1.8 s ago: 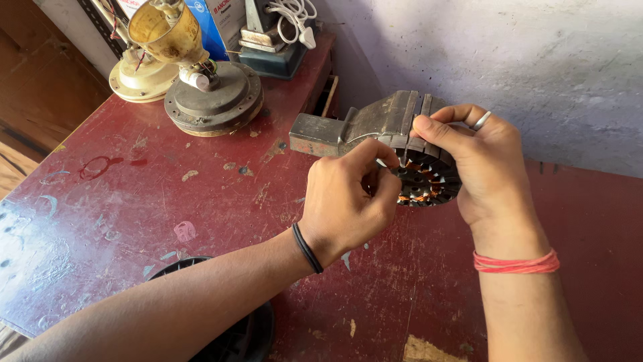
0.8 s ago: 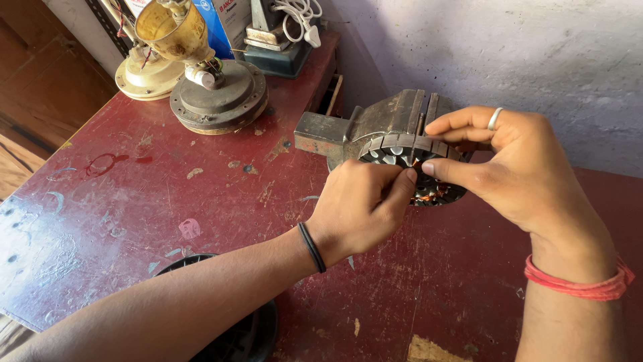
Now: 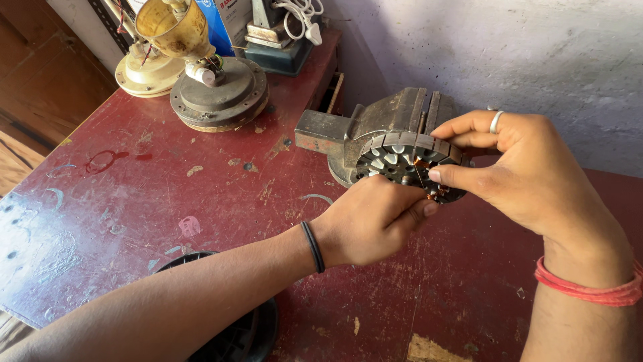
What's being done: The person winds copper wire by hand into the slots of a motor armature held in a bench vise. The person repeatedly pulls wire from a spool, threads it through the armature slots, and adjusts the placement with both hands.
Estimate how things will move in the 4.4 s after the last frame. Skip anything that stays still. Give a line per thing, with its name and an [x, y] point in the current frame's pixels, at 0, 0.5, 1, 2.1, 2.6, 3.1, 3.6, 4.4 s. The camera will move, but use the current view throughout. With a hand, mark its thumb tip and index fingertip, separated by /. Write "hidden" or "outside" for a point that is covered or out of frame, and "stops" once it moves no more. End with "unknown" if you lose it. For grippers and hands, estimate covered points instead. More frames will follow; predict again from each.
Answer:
black spool of copper wire: [226, 318] [226, 318] [226, 318] [226, 318] [226, 318] [226, 318] [221, 311] [142, 283]
thin copper wire strand: [419, 178] [423, 182] [414, 167] [427, 169] [428, 168] [301, 256] [269, 263] [322, 261]
left hand: [431, 209]/[417, 222] [431, 219]/[422, 223] [432, 221]/[422, 226] [412, 183]/[405, 184] [397, 195]/[394, 199] [323, 131]/[334, 130] [256, 304]/[214, 222] [123, 281]/[122, 231]
right hand: [441, 177]/[435, 138] [425, 172]/[429, 133] [424, 167]/[439, 141] [449, 184]/[445, 166] [452, 182]/[444, 159] [364, 285]/[335, 241] [309, 292]/[269, 235] [354, 256]/[347, 265]

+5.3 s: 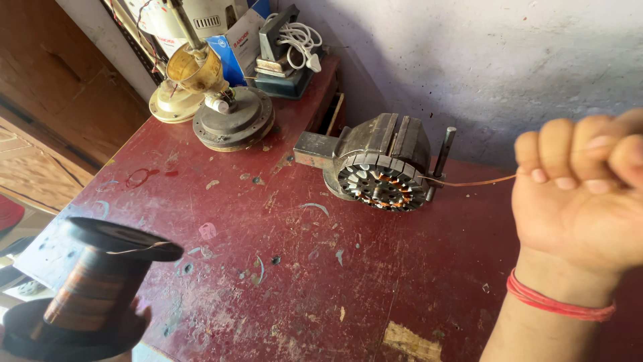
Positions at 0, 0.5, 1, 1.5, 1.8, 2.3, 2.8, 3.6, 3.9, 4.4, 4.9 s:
black spool of copper wire: [92, 290] [193, 330] [226, 322] stops
thin copper wire strand: [480, 182] [490, 242] [470, 227] [414, 184] [421, 199] [430, 172] [408, 159] [460, 243] [395, 157] [428, 234] [407, 211]
left hand: [161, 321]/[123, 268] [222, 340]/[168, 274] [377, 168]/[376, 130] [388, 182]/[389, 144] [389, 185]/[392, 148] [387, 182]/[401, 153] [387, 182]/[402, 155] [388, 181]/[406, 155] [374, 195]/[385, 146] [367, 212]/[390, 147] [367, 210]/[392, 143]
right hand: [612, 159]/[589, 180] [629, 168]/[612, 190] [624, 286]/[605, 307] [419, 190]/[431, 174] [431, 209]/[443, 205] [441, 167]/[445, 165] [418, 152]/[421, 149] [421, 142]/[429, 143] [412, 158]/[411, 155] [398, 172]/[411, 153] [407, 179]/[407, 170]

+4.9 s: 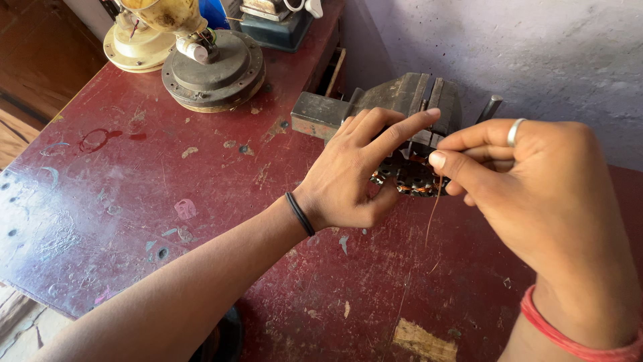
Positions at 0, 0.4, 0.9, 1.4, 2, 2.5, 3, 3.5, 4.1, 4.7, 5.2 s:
thin copper wire strand: [438, 196] [413, 196] [405, 162] [398, 178] [406, 190] [395, 202] [399, 190] [404, 171] [410, 154] [418, 174] [426, 167]
left hand: [386, 192]/[430, 109] [387, 190]/[424, 119] [384, 181]/[415, 122] [382, 174]/[421, 125] [383, 166]/[418, 125] [391, 160]/[414, 130] [421, 165]/[414, 131] [392, 162]/[382, 166] [393, 177]/[389, 157] [407, 197]/[416, 198] [400, 205]/[422, 158]
right hand: [444, 156]/[442, 145] [418, 157]/[419, 140] [408, 154]/[409, 142] [414, 182]/[407, 167] [419, 203]/[414, 189] [408, 214]/[402, 199] [285, 356]/[284, 346] [420, 180]/[427, 148] [426, 159]/[433, 119] [433, 170]/[418, 148] [452, 183]/[443, 163]

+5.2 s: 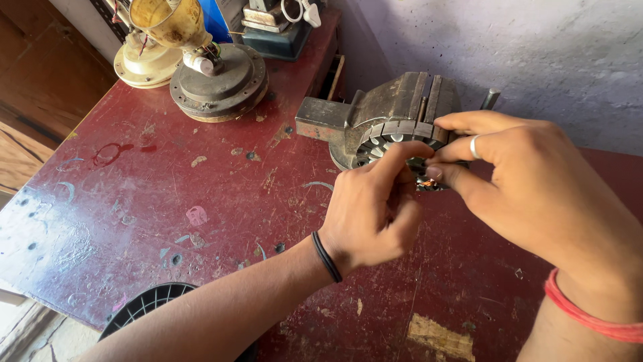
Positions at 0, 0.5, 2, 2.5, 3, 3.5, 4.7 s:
thin copper wire strand: [428, 163] [457, 171] [410, 140] [409, 160] [410, 166] [419, 173] [425, 185]
left hand: [405, 201]/[424, 155] [410, 179]/[419, 160] [388, 158]/[394, 182] [415, 176]/[403, 206] [417, 195]/[406, 218] [424, 212]/[408, 231] [451, 259]/[423, 265]
right hand: [455, 177]/[445, 158] [457, 129]/[459, 114] [452, 116]/[444, 105] [445, 123]/[423, 119] [436, 110]/[432, 132] [412, 145]/[423, 148] [452, 136]/[461, 124]

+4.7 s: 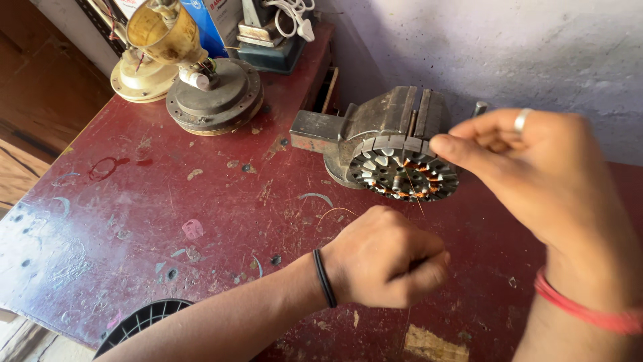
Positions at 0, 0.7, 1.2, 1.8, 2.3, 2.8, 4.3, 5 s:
thin copper wire strand: [416, 195] [406, 163] [409, 172] [409, 177] [410, 178] [418, 188] [418, 148] [396, 165]
left hand: [443, 268]/[416, 274] [402, 171]/[382, 206] [400, 203]/[403, 214] [407, 218]/[411, 224] [402, 219]/[409, 226] [403, 242]/[415, 240] [388, 185]/[399, 156] [374, 177]/[386, 180]
right hand: [440, 147]/[449, 136] [396, 253]/[409, 254] [420, 173]/[421, 128] [420, 165]/[436, 129] [412, 167]/[435, 130] [428, 177]/[428, 156] [445, 142]/[431, 131] [408, 171]/[402, 141]

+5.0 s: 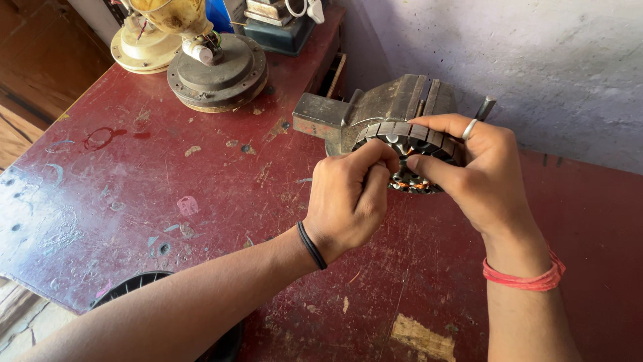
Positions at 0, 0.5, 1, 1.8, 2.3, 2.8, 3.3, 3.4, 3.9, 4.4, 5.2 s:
thin copper wire strand: [402, 153] [402, 159] [412, 171] [414, 169] [420, 180] [435, 151] [434, 138] [436, 136] [409, 137] [406, 160] [411, 169]
left hand: [378, 164]/[390, 168] [381, 170]/[390, 178] [400, 198]/[403, 213] [408, 205]/[412, 215] [405, 216]/[416, 219] [396, 170]/[421, 142] [407, 163]/[415, 155] [410, 165]/[417, 157] [398, 141]/[391, 146] [393, 163]/[395, 178] [401, 195]/[407, 210]
right hand: [413, 160]/[409, 129] [415, 159]/[416, 130] [417, 165]/[419, 134] [414, 156]/[442, 123] [417, 175]/[424, 148] [449, 157]/[452, 146] [445, 126]/[445, 124] [449, 125]/[446, 123] [449, 133]/[439, 122] [421, 153]/[418, 123] [420, 167]/[421, 140]

